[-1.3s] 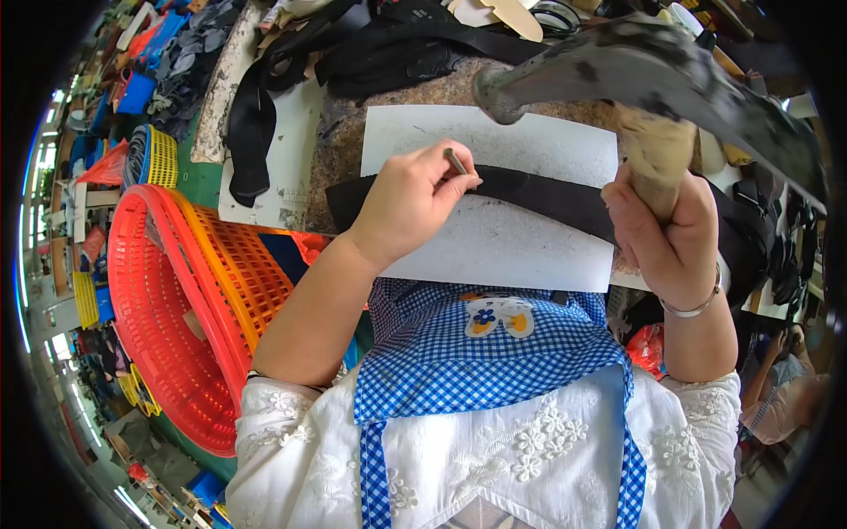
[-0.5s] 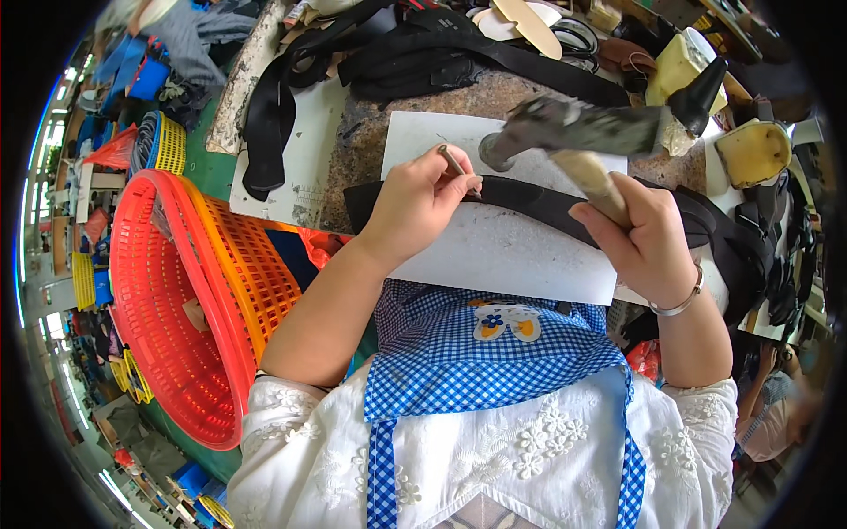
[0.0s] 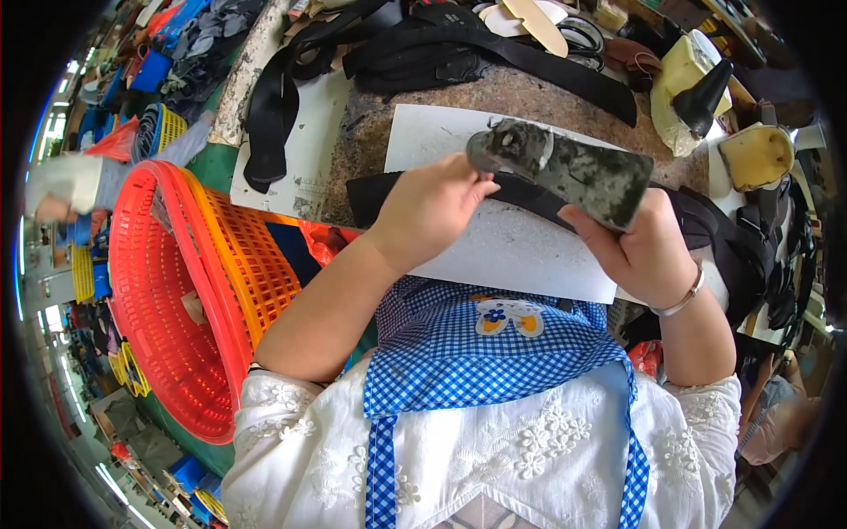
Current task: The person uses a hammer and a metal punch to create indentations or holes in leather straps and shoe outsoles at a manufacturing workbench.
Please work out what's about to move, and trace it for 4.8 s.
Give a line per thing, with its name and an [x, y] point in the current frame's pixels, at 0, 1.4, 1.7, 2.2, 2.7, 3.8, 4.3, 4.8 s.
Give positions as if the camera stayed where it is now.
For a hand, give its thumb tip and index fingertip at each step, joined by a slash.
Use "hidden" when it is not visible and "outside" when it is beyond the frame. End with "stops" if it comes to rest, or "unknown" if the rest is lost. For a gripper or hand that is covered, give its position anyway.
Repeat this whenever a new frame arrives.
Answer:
hammer with wooden handle: [582, 188] [592, 153] [583, 132] [550, 161] [522, 183] [527, 124] [532, 110] [531, 100]
slim metal punch: [482, 176] [455, 172] [432, 167] [421, 165] [423, 169] [399, 177] [396, 181] [389, 187]
left hand: [483, 184]/[475, 177] [455, 179]/[452, 178] [444, 175]/[443, 173] [435, 170]/[430, 171] [428, 181]/[425, 175] [413, 178]/[411, 174] [405, 187]/[404, 183] [398, 194]/[398, 189]
right hand: [563, 219]/[593, 213] [553, 209]/[574, 195] [563, 200]/[586, 193] [548, 211]/[575, 209] [529, 220]/[553, 210] [515, 199]/[548, 194] [516, 188]/[544, 186] [494, 190]/[511, 172]

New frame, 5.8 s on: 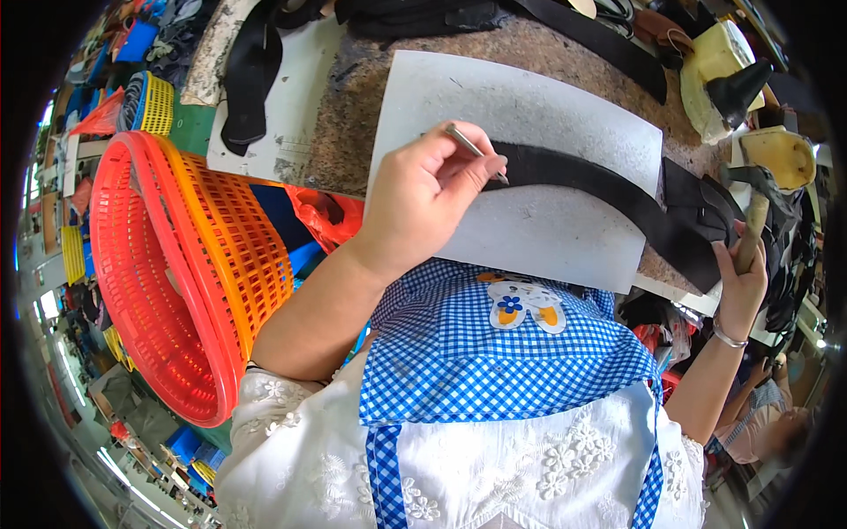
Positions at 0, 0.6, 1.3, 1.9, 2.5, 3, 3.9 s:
hammer with wooden handle: [758, 209] [633, 242] [673, 217] [801, 288] [697, 221] [649, 209] [632, 236]
slim metal punch: [478, 153] [472, 157] [466, 157] [489, 158] [470, 163] [454, 159] hidden
left hand: [482, 163]/[485, 157] [483, 165]/[485, 159] [481, 167]/[480, 164] [494, 175]/[492, 164] [478, 173]/[478, 168] [471, 168]/[466, 162] [467, 182]/[462, 177]
right hand: [722, 244]/[732, 235] [615, 264]/[622, 252] [637, 245]/[642, 240] [712, 283]/[700, 256] [639, 235]/[641, 236] [625, 232]/[627, 223] [609, 225]/[609, 220]

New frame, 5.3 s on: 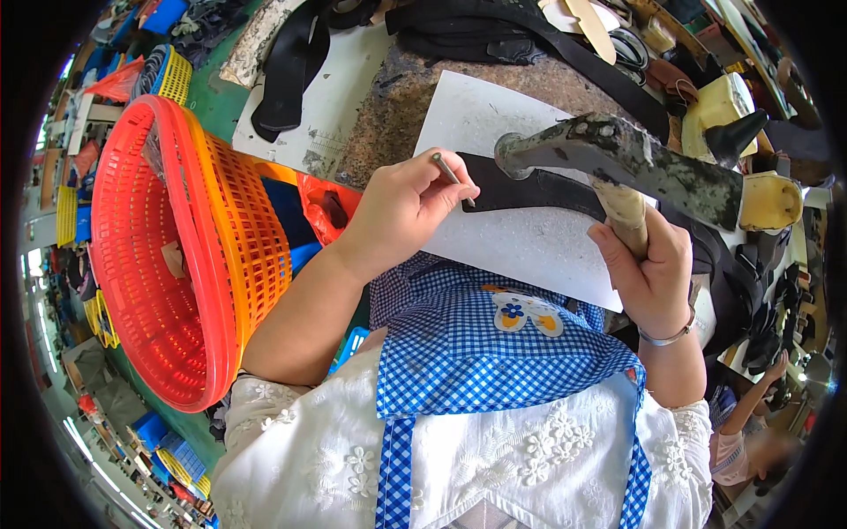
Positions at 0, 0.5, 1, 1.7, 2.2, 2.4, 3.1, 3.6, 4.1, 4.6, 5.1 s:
hammer with wooden handle: [618, 196] [608, 203] [656, 233] [602, 122] [602, 122] [602, 122] [602, 122] [602, 122] [675, 127] [718, 300] [730, 309]
slim metal punch: [453, 179] [446, 175] [468, 196] [500, 212] [694, 243] [661, 189] [459, 18] [440, 154] [482, 166] [606, 210] [618, 225]
curved black leather strap: [569, 193] [569, 193] [569, 193] [617, 216] [743, 265] [716, 254] [739, 264] stops
curved black leather strap: [549, 34] [549, 34] [549, 34] [549, 34] [549, 34] [549, 34] [549, 30] [566, 187] [589, 195] stops
left hand: [464, 187]/[461, 184] [463, 187]/[463, 181] [464, 206]/[475, 201] [486, 222]/[490, 216] [673, 244]/[675, 237] [649, 171]/[643, 158] [445, 30]/[433, 23] [438, 166]/[428, 163] [497, 172]/[499, 164] [607, 225]/[612, 219] [615, 237]/[618, 227]
right hand: [594, 229]/[606, 227] [589, 231]/[600, 213] [615, 238]/[621, 239] [590, 240]/[610, 194] [759, 315]/[777, 291] [740, 298]/[767, 263] [656, 101]/[651, 72] [661, 232]/[674, 189] [658, 166]/[652, 160] [683, 324]/[680, 313] [691, 331]/[687, 317]

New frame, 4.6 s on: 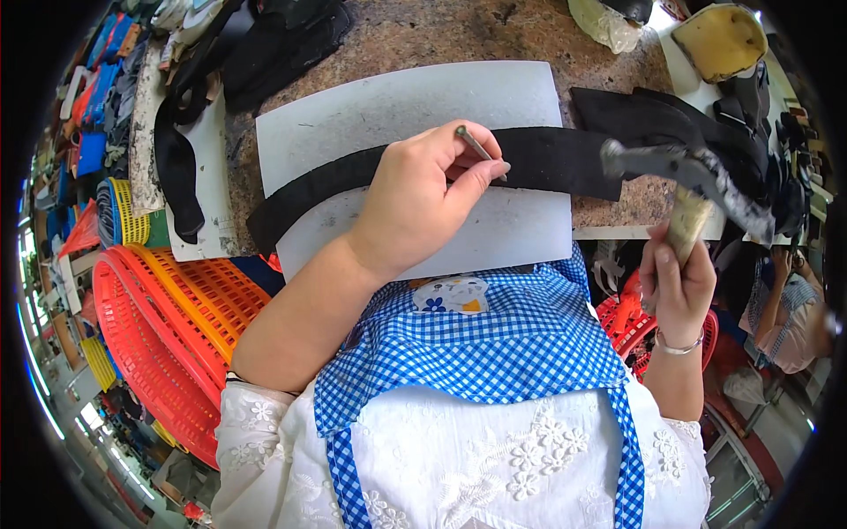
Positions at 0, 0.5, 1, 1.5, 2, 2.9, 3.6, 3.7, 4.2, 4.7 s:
hammer with wooden handle: [692, 202] [707, 222] [722, 198] [675, 212] [723, 272] [654, 220] [672, 205] [723, 205] [714, 182] [655, 170]
slim metal punch: [482, 152] [508, 162] [479, 130] [479, 155] [534, 179] [462, 142] [454, 147] [463, 151] [448, 149] [436, 146]
left hand: [491, 170]/[495, 159] [511, 177]/[509, 164] [492, 150]/[496, 142] [486, 170]/[493, 157] [518, 189]/[518, 175] [487, 163]/[483, 156] [467, 161]/[464, 152] [477, 169]/[472, 158] [456, 166]/[458, 154] [452, 157]/[448, 149]
right hand: [664, 241]/[657, 226] [668, 257]/[660, 237] [665, 228]/[656, 236] [636, 244]/[633, 244] [668, 270]/[654, 242] [627, 237]/[628, 223] [631, 228]/[629, 217] [648, 230]/[646, 215] [633, 212]/[633, 211] [610, 209]/[611, 187]

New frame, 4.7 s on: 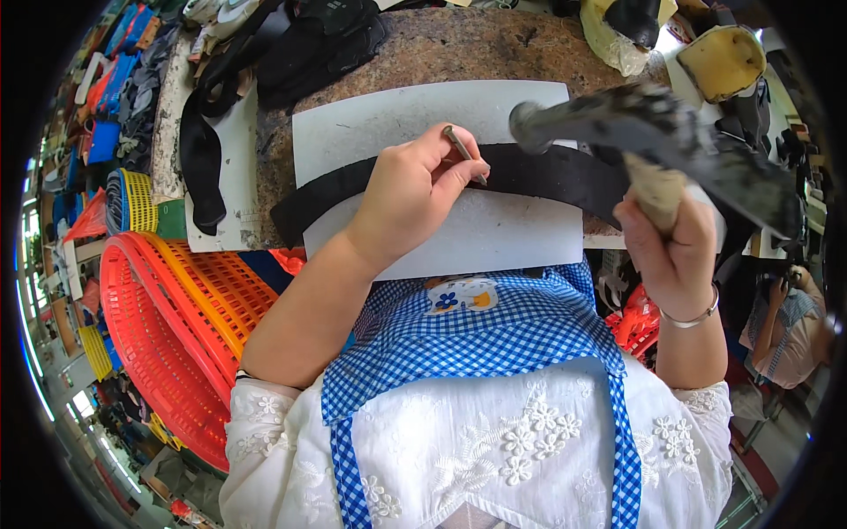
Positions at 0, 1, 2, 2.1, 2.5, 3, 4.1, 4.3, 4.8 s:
hammer with wooden handle: [655, 172] [615, 174] [583, 173] [600, 147] [705, 103] [650, 112] [672, 109] [550, 156] [629, 127]
slim metal punch: [464, 153] [443, 150] [454, 154] [423, 147] [432, 156] [426, 154] [422, 160] [384, 150] [413, 160]
left hand: [479, 164]/[475, 157] [463, 161]/[456, 157] [454, 164]/[452, 154] [442, 156]/[442, 149] [442, 165]/[443, 159] [435, 165]/[436, 160] [425, 170]/[422, 162] [404, 156]/[402, 154] [416, 172]/[411, 162]
right hand: [618, 212]/[618, 194] [595, 201]/[595, 167] [570, 190]/[585, 178] [574, 184]/[593, 176] [620, 171]/[620, 165] [579, 177]/[583, 149] [565, 175]/[570, 166] [538, 192]/[543, 168] [537, 193]/[537, 163]

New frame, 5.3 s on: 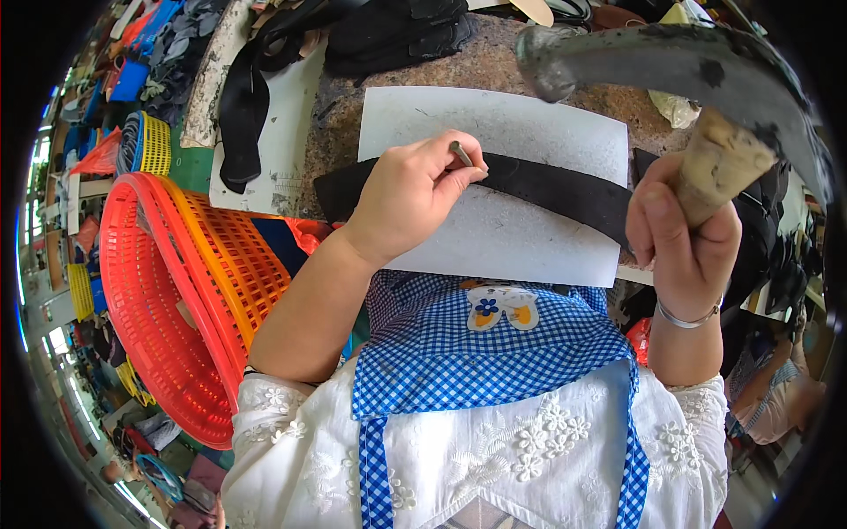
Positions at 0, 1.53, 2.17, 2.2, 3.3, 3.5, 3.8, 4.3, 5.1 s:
hammer with wooden handle: [728, 145] [579, 181] [560, 168] [565, 165] [731, 215] [747, 235] [655, 266] [650, 256] [698, 238]
slim metal punch: [464, 157] [449, 149] [433, 145] [423, 143] [475, 165] [513, 165] [523, 163] [528, 173] [526, 165]
curved black leather strap: [495, 172] [495, 172] [495, 172] [495, 172] [539, 188] [565, 190] stops
left hand: [479, 171]/[472, 164] [460, 158]/[453, 151] [446, 159]/[444, 156] [440, 155]/[440, 151] [482, 165]/[483, 164] [524, 175]/[524, 170] [535, 175]/[533, 168] [536, 187]/[537, 177] [532, 180]/[533, 173]
right hand: [626, 192]/[634, 185] [564, 200]/[577, 189] [554, 196]/[570, 183] [554, 194]/[572, 184] [683, 244]/[698, 237] [708, 261]/[713, 253] [648, 286]/[648, 265] [637, 267]/[636, 258] [668, 249]/[667, 243]

